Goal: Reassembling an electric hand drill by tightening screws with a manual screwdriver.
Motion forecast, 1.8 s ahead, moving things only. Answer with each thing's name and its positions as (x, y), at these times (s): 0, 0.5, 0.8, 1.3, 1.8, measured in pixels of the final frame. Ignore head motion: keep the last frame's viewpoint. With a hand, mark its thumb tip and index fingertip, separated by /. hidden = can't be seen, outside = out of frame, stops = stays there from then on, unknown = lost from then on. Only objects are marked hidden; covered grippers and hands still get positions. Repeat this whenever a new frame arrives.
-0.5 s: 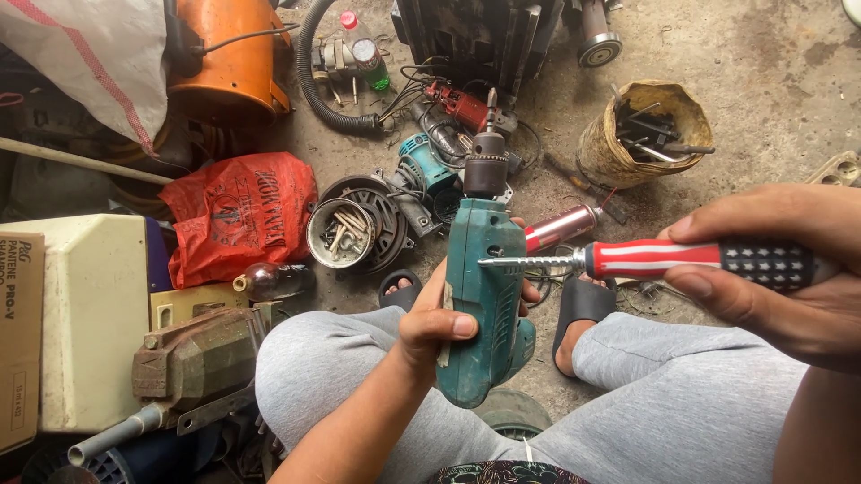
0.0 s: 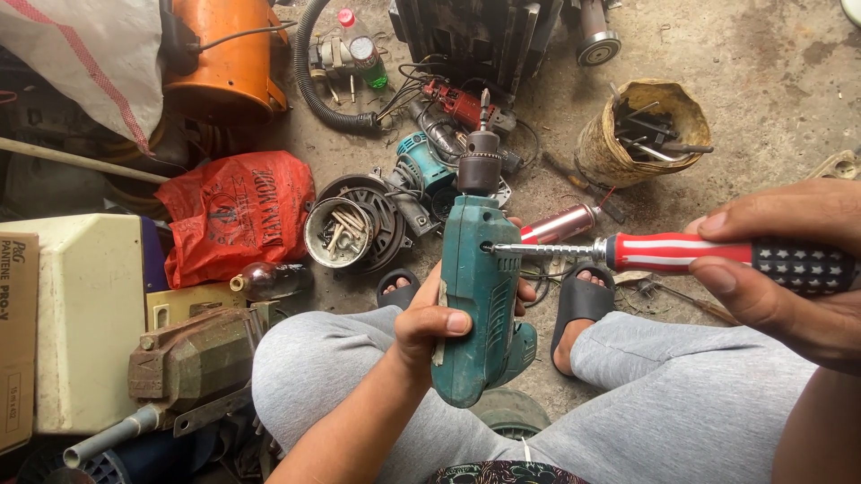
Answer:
teal electric hand drill: (479, 273) (479, 272) (479, 272) (471, 266) (463, 259)
stars-and-stripes handled screwdriver: (686, 255) (684, 255) (683, 258) (668, 246) (650, 218)
left hand: (457, 323)/(511, 230) (457, 322)/(511, 233) (458, 320)/(511, 235) (455, 316)/(501, 221) (450, 307)/(487, 230)
right hand: (705, 281)/(720, 221) (705, 284)/(722, 221) (695, 291)/(720, 226) (690, 275)/(715, 205) (694, 240)/(716, 165)

